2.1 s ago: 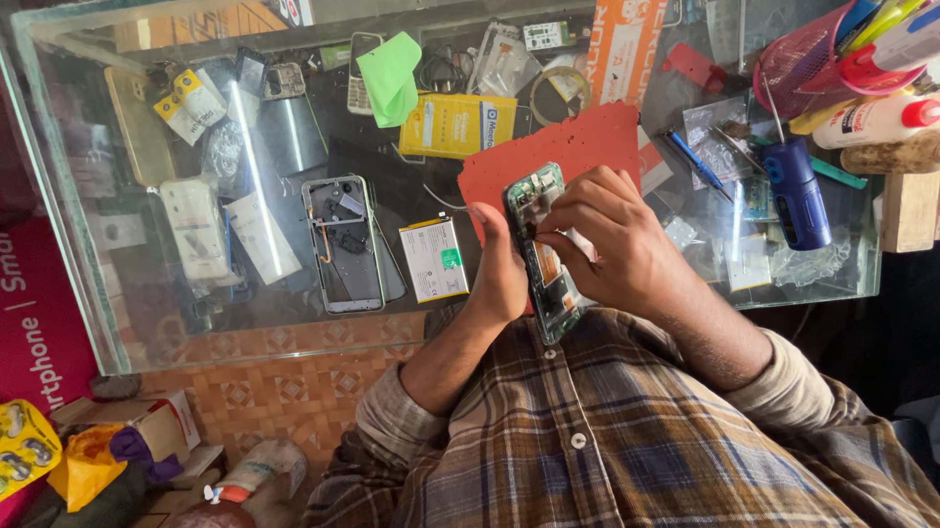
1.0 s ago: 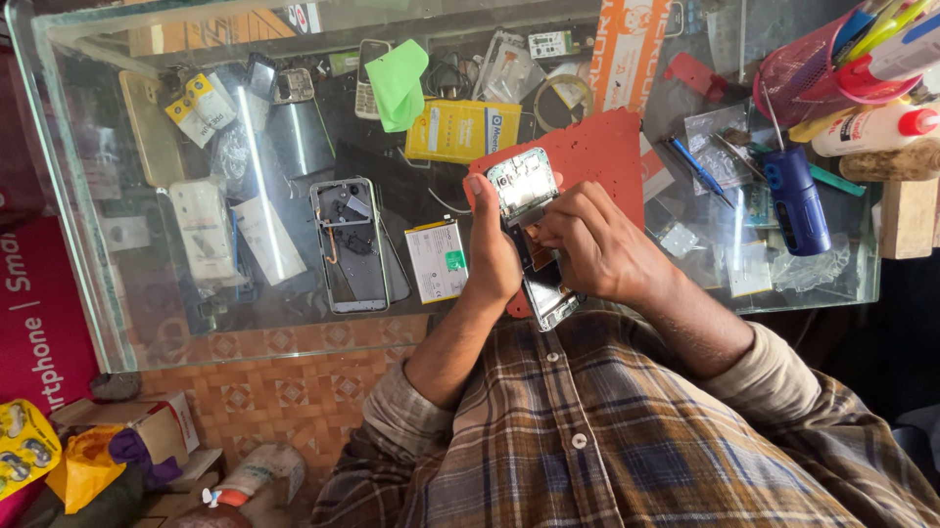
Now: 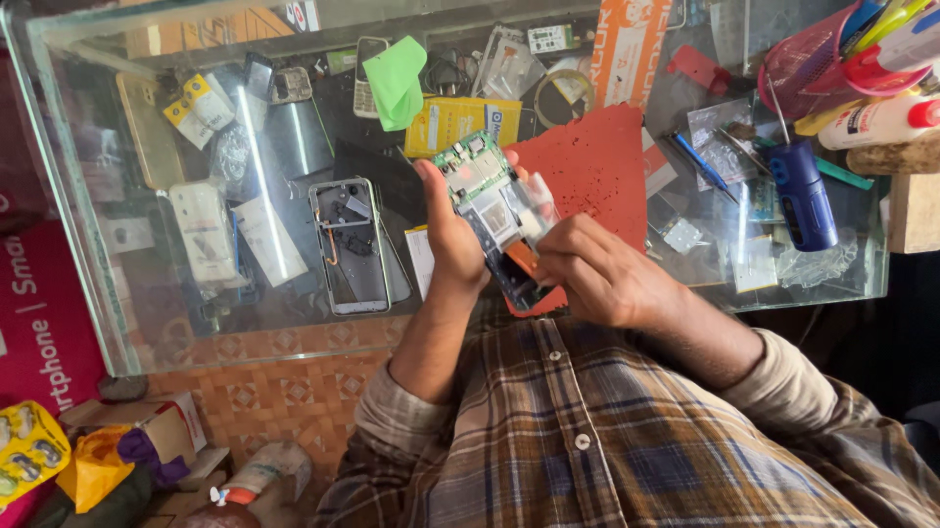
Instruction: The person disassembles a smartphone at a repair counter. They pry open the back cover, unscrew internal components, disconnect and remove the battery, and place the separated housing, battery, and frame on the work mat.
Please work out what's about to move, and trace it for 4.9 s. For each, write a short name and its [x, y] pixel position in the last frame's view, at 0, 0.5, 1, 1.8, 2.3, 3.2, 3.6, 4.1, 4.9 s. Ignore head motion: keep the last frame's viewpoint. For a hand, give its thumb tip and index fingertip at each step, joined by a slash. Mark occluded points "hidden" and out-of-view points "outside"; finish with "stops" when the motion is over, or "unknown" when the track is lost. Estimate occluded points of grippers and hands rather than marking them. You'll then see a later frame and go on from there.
opened smartphone chassis: [495, 220] [502, 224] [506, 225] [500, 226] [515, 235] [510, 214] [510, 216] [514, 219] [527, 227]
left hand: [417, 164]/[514, 156] [426, 157]/[506, 149] [428, 163]/[513, 150] [415, 166]/[520, 162] [444, 164]/[534, 171] [424, 173]/[498, 147] [418, 196]/[497, 146] [434, 195]/[504, 151] [471, 195]/[515, 162]
right hand: [557, 263]/[544, 259] [565, 299]/[549, 277] [561, 254]/[581, 236] [563, 307]/[567, 281] [559, 294]/[555, 277] [550, 322]/[579, 245] [539, 335]/[565, 243] [569, 327]/[579, 259] [560, 315]/[558, 254]

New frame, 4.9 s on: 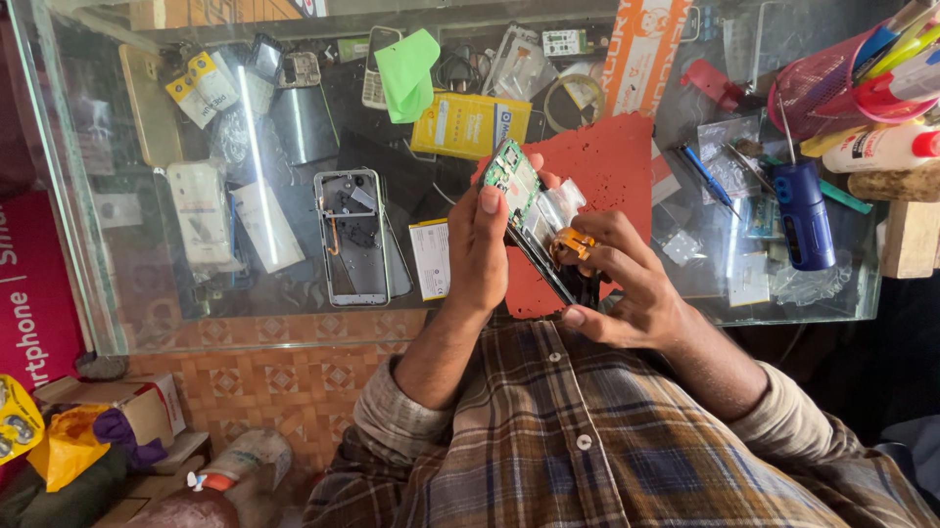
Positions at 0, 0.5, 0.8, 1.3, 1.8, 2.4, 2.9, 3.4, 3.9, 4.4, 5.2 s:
opened smartphone chassis: [538, 229] [545, 198] [544, 196] [546, 198] [550, 193] [560, 193] [561, 192] [559, 194] [530, 200] [523, 201] [533, 198]
phone display panel: hidden [544, 195] [541, 205] [544, 207] [547, 201] [558, 201] [560, 201] [558, 204] [528, 207] [519, 211] [530, 203]
perforated metal tweezers: [750, 167] [750, 167] [750, 167] [750, 155] [762, 163] [752, 193] [729, 217] [681, 239] [689, 158] [657, 148] [610, 267]
blue electric glue remover tool: [805, 216] [805, 216] [805, 216] [833, 228] [833, 207] stops
left hand: [485, 193]/[529, 163] [595, 212]/[520, 148] [588, 208]/[518, 155] [591, 207]/[525, 160] [591, 204]/[527, 158] [598, 211]/[538, 165] [600, 212]/[536, 165] [605, 213]/[533, 178] [578, 211]/[543, 174] [554, 202]/[506, 165] [574, 192]/[526, 163]
right hand: [565, 318]/[565, 258] [590, 261]/[571, 241] [661, 211]/[670, 205] [732, 177]/[749, 168] [735, 163]/[738, 165] [646, 198]/[657, 190] [643, 199]/[692, 196] [633, 199]/[638, 208] [604, 190]/[633, 167] [577, 178]/[606, 157] [577, 219]/[582, 211]

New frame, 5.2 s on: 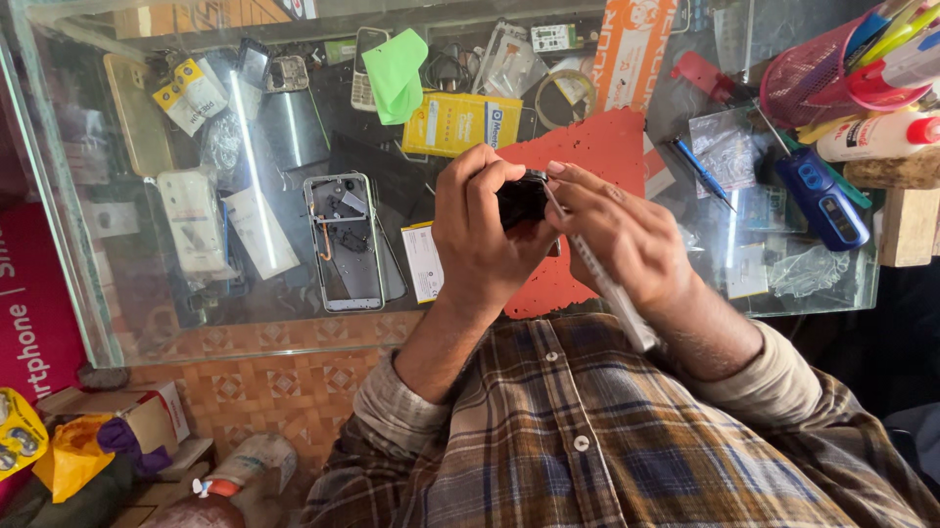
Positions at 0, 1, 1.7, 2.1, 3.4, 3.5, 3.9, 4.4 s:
opened smartphone chassis: [523, 199] [502, 199] [500, 197] [506, 210] [502, 202] [500, 200] [478, 191] [505, 232]
phone display panel: [520, 205] [496, 208] [494, 209] [495, 219] [501, 266] [510, 282] [590, 288] [581, 271]
perforated metal tweezers: [599, 270] [609, 207] [616, 254] [624, 259] [626, 259] [628, 262] [634, 274] [642, 289]
left hand: [565, 193]/[515, 165] [494, 156]/[467, 159] [468, 154]/[458, 159] [494, 172]/[460, 175] [530, 265]/[492, 148] [563, 290]/[491, 162] [451, 166]/[412, 131] [472, 162]/[500, 137]
right hand: [567, 220]/[572, 212] [549, 203]/[565, 191] [566, 246]/[576, 241] [572, 246]/[585, 244] [594, 261]/[577, 250] [560, 304]/[546, 251] [590, 292]/[589, 268] [600, 277]/[608, 256]

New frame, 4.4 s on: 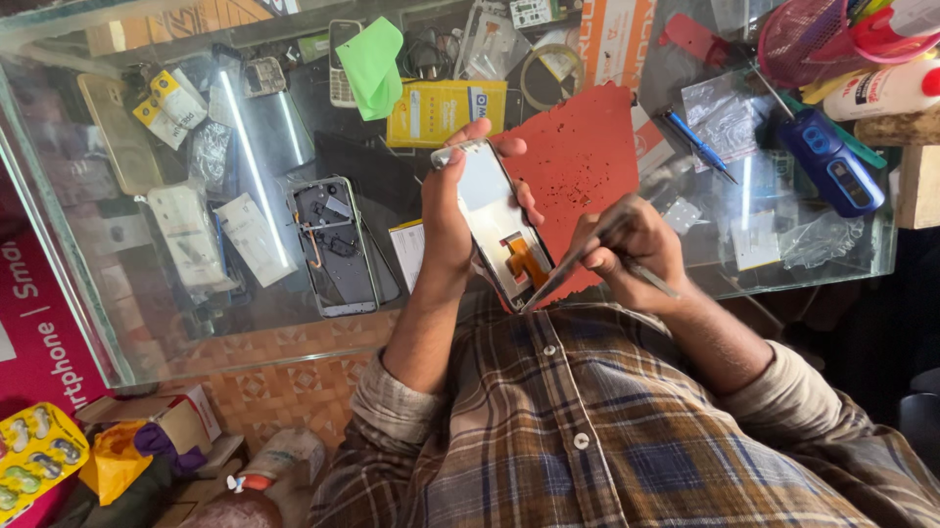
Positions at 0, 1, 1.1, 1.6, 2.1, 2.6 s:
opened smartphone chassis: [495, 223] [514, 215] [513, 215] [527, 203] [537, 204] [544, 209]
perforated metal tweezers: [640, 273] hidden hidden hidden outside hidden
left hand: [454, 154]/[483, 123] [487, 160]/[485, 140] [500, 170]/[480, 145] [503, 171]/[479, 139] [508, 181]/[485, 144] [505, 188]/[490, 153]
right hand: [596, 264]/[604, 240] outside outside outside outside outside

